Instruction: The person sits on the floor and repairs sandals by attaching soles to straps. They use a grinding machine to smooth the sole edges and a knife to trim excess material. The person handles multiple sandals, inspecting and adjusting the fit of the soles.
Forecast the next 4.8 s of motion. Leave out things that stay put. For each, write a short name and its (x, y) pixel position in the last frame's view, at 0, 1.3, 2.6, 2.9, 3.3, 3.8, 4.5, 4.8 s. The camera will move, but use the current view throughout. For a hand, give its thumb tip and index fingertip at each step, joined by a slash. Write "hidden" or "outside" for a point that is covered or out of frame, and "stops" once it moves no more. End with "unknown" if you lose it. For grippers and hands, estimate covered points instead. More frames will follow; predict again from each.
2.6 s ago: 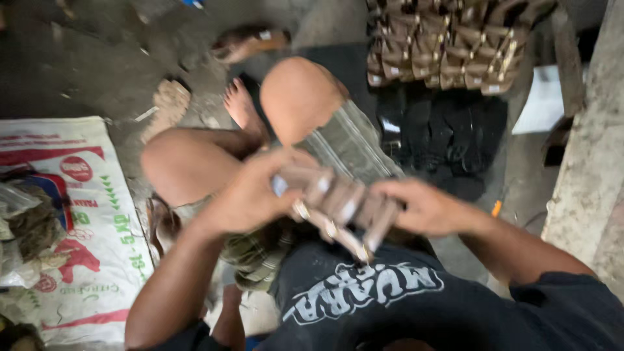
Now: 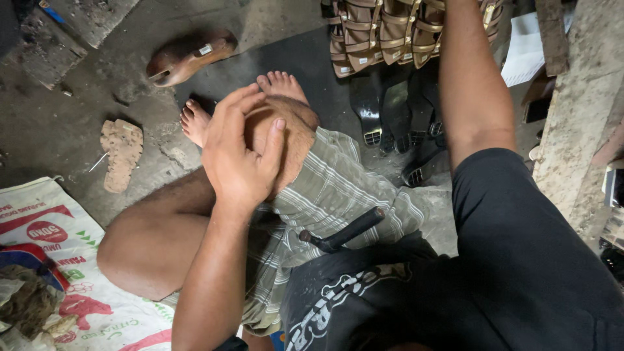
left hand: (280, 122)/(260, 98) (267, 124)/(239, 81) (89, 35)/(79, 6) (5, 10)/outside outside outside (75, 49)/(28, 29) (9, 17)/outside

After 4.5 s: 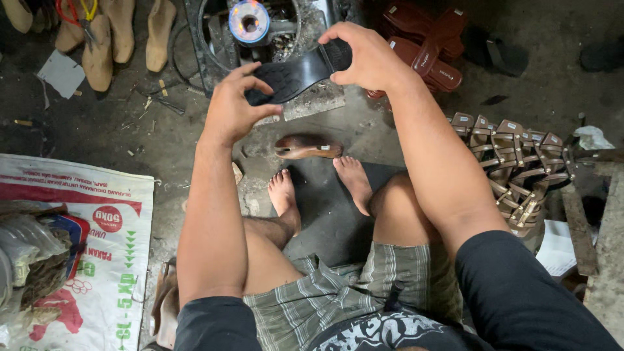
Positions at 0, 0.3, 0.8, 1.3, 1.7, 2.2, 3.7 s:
black rubber sole: (295, 74) (267, 40) (235, 48) (426, 256) (390, 244) (417, 266) (363, 241)
left hand: (276, 114)/(263, 95) (254, 85)/(234, 70) (239, 83)/(213, 69) (366, 237)/(365, 232) (353, 233)/(345, 227) (382, 225)/(372, 207) (348, 152)/(333, 127)
right hand: (333, 79)/(324, 40) (333, 54)/(337, 12) (360, 41)/(370, 16) unknown

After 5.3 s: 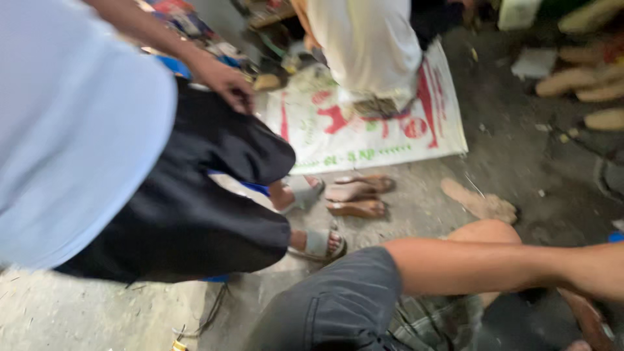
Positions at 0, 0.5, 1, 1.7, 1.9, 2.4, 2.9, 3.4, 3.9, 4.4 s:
brown strappy sandal upper with studs: hidden (555, 304) outside outside outside outside outside outside outside outside
left hand: outside (564, 287)/(579, 264) outside/(623, 346) outside outside outside outside outside outside outside

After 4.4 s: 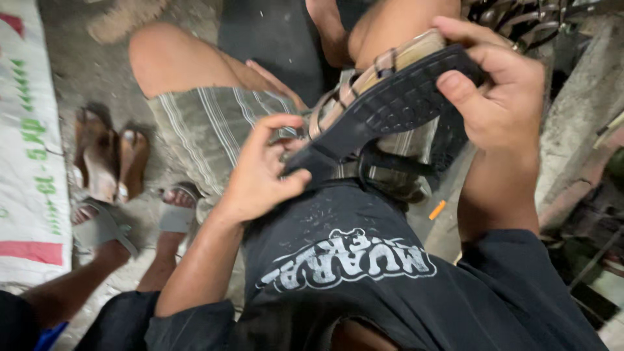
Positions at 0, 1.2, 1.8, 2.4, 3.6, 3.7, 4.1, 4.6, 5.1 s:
black rubber sole: (380, 109) (375, 129) (340, 144) (342, 126) (306, 80) (327, 73) (340, 79) (350, 83) (348, 79)
brown strappy sandal upper with studs: (366, 80) (346, 109) (353, 103) (349, 78) (316, 92) (320, 90) (239, 106) (340, 97) (342, 90)
left hand: (310, 169)/(292, 117) (348, 136)/(332, 83) (341, 125)/(347, 92) (316, 103)/(320, 82) (306, 105)/(287, 71) (332, 99)/(319, 68) (341, 95)/(332, 85) (352, 102)/(332, 89) (347, 96)/(329, 82)
right hand: (442, 78)/(449, 68) (403, 104)/(408, 96) (365, 114)/(378, 99) (377, 94)/(385, 83) (355, 91)/(360, 55) (355, 89)/(360, 52) (356, 93)/(360, 65) (383, 100)/(378, 73) (391, 88)/(387, 64)

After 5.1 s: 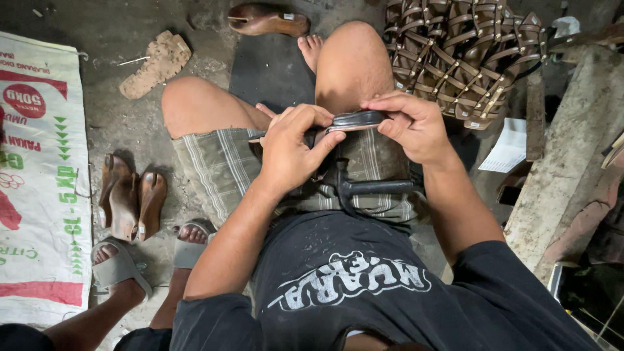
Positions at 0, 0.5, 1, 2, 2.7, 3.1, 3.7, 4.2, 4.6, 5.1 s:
black rubber sole: (339, 122) (427, 154) (360, 144) (315, 125) (326, 147) (337, 136) (340, 136) (343, 138) (332, 122) hidden
brown strappy sandal upper with studs: (336, 131) (400, 168) (348, 182) (303, 143) (307, 173) (317, 173) (354, 164) (360, 169) (352, 136) (333, 80)
left hand: (341, 135)/(324, 125) (397, 169)/(378, 136) (340, 180)/(321, 149) (324, 145)/(297, 122) (321, 161)/(308, 151) (303, 181)/(313, 155) (313, 194)/(306, 166) (318, 195)/(312, 171) (278, 148)/(272, 133) (320, 186)/(304, 142)
right hand: (381, 126)/(375, 106) (474, 179)/(477, 140) (355, 183)/(358, 141) (328, 136)/(327, 118) (327, 163)/(334, 149) (326, 172)/(339, 156) (327, 183)/(348, 153) (335, 187)/(356, 156) (359, 188)/(379, 172) (348, 139)/(342, 109)

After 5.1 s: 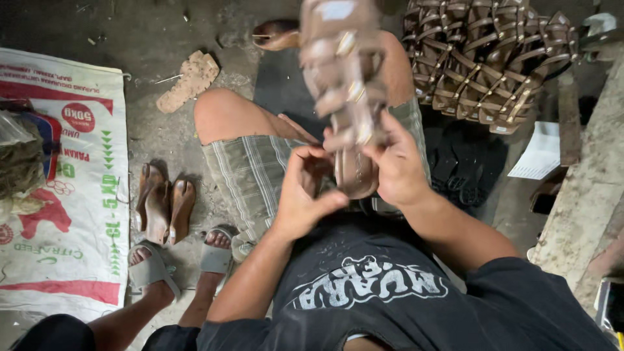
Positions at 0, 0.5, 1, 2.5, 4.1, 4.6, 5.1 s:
brown strappy sandal upper with studs: (346, 88) (327, 148) (332, 156) hidden (306, 203) stops
black-handled metal tool: (391, 196) (391, 196) (391, 196) hidden (375, 238) (367, 224) (370, 215)
left hand: (335, 191)/(319, 148) (309, 150)/(303, 117) (296, 163)/(305, 126) (277, 20)/(273, 11) (315, 243)/(286, 171) (313, 241)/(294, 183) (316, 235)/(290, 175)
right hand: (362, 144)/(356, 115) (340, 188)/(339, 167) (345, 188)/(342, 166) unknown

